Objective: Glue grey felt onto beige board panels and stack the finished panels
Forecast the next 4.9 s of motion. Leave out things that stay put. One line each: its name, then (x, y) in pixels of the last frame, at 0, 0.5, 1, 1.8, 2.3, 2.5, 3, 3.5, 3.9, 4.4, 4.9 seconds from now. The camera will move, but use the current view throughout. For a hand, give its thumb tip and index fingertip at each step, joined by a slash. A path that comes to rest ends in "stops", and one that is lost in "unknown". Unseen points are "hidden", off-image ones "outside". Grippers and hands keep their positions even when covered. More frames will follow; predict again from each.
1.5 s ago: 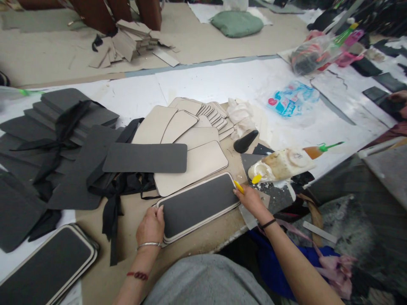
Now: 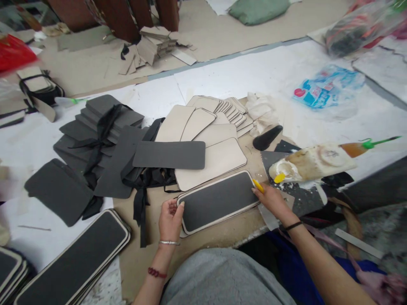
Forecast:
yellow glue brush: (259, 187) (263, 183) (254, 184) (253, 184) (253, 184) (252, 185) (250, 186) (228, 200) (110, 219) (113, 218) (217, 182)
grey felt-covered beige panel: (218, 201) (212, 203) (209, 204) (213, 202) (213, 202) (212, 202) (210, 203) (181, 224) (68, 270) (61, 281) (104, 223)
left hand: (182, 202)/(176, 201) (183, 207)/(184, 204) (178, 208)/(180, 205) (178, 209)/(178, 211) (179, 213)/(178, 210) (180, 214)/(178, 212) (182, 214)/(180, 212) (125, 247)/(123, 249) outside unknown
right hand: (253, 188)/(255, 190) (256, 185)/(257, 187) (246, 187)/(249, 190) (244, 190)/(253, 195) unknown

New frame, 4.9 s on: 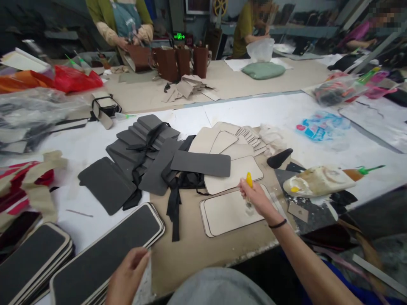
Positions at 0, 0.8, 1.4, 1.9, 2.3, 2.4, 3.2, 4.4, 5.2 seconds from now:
yellow glue brush: (249, 184) (252, 197) (310, 199) (306, 186) (304, 185) (305, 185) (323, 189) (332, 191) (249, 196)
left hand: (151, 254)/(147, 255) (212, 234)/(212, 225) (211, 235)/(212, 224) unknown
right hand: (240, 179)/(238, 188) (244, 193)/(245, 196) (302, 191)/(299, 194) (307, 180)/(305, 181) (305, 181)/(301, 182) (306, 180)/(303, 182) (317, 187)/(316, 186) (321, 186)/(321, 185) (243, 192)/(244, 194)

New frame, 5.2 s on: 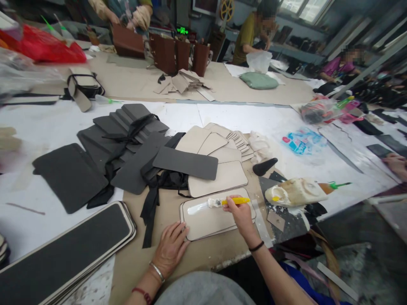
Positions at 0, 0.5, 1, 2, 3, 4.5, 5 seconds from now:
yellow glue brush: (231, 202) (266, 198) (258, 226) (224, 233) (232, 213) (218, 218) (220, 205)
right hand: (226, 197)/(227, 199) (261, 194)/(260, 196) (254, 224)/(251, 222) (216, 230)/(216, 230) (224, 209)/(224, 210) (214, 214)/(214, 217) (216, 199)/(216, 202)

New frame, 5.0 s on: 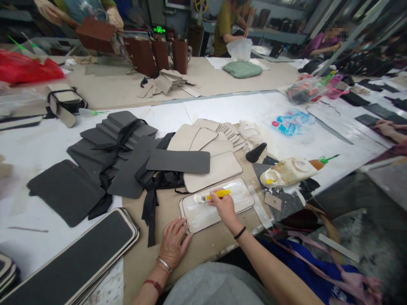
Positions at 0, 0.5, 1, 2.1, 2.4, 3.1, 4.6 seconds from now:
yellow glue brush: (215, 196) (268, 200) (243, 216) (273, 200) (274, 202) (214, 162) (272, 204)
grey felt strip: (179, 161) (179, 161) (179, 161) (179, 161) (179, 161) (179, 161) (220, 204)
left hand: (188, 234)/(189, 226) (189, 234)/(190, 226) (189, 234)/(189, 227) (189, 235)/(190, 226) (189, 234)/(189, 226) (190, 178)/(190, 183) (187, 200)/(184, 203)
right hand: (210, 190)/(211, 193) (262, 195)/(263, 197) (238, 211)/(238, 212) (266, 195)/(267, 196) (266, 198)/(267, 201) (204, 160)/(209, 166) (263, 202)/(261, 204)

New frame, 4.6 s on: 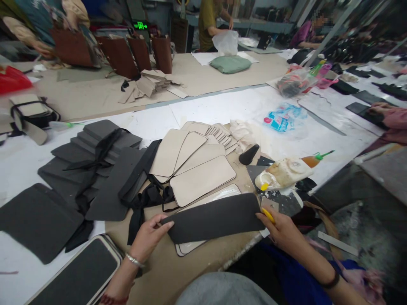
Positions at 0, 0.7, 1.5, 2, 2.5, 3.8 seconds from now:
yellow glue brush: (268, 215) (245, 197) (246, 197) (246, 197) (244, 193) (239, 199)
grey felt strip: (213, 218) (210, 216) (214, 213) (210, 216) (210, 216) (204, 221)
left hand: (174, 221)/(172, 223) (178, 218)/(175, 228) (177, 220)/(176, 226) (177, 220)/(173, 223) (171, 232)/(171, 227) (168, 230)/(167, 234)
right hand: (258, 215)/(256, 215) (243, 200)/(245, 200) (242, 200)/(245, 201) (242, 200)/(245, 199) (240, 201)/(244, 200) (234, 205)/(240, 207)

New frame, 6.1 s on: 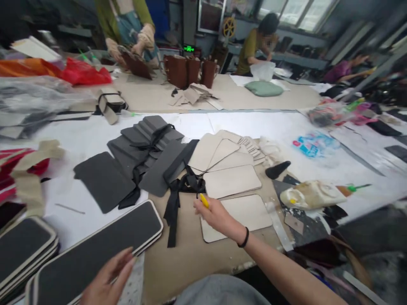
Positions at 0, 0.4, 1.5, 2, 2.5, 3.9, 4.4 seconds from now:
yellow glue brush: (205, 203) (278, 202) (301, 195) (305, 193) (310, 199) (284, 202) (239, 208)
left hand: (148, 260)/(146, 248) (204, 240)/(207, 226) unknown
right hand: (196, 200)/(195, 210) (276, 189)/(265, 200) (299, 186)/(299, 189) (297, 188)/(295, 190) (310, 196)/(307, 195) (280, 197)/(278, 201) (234, 205)/(232, 207)

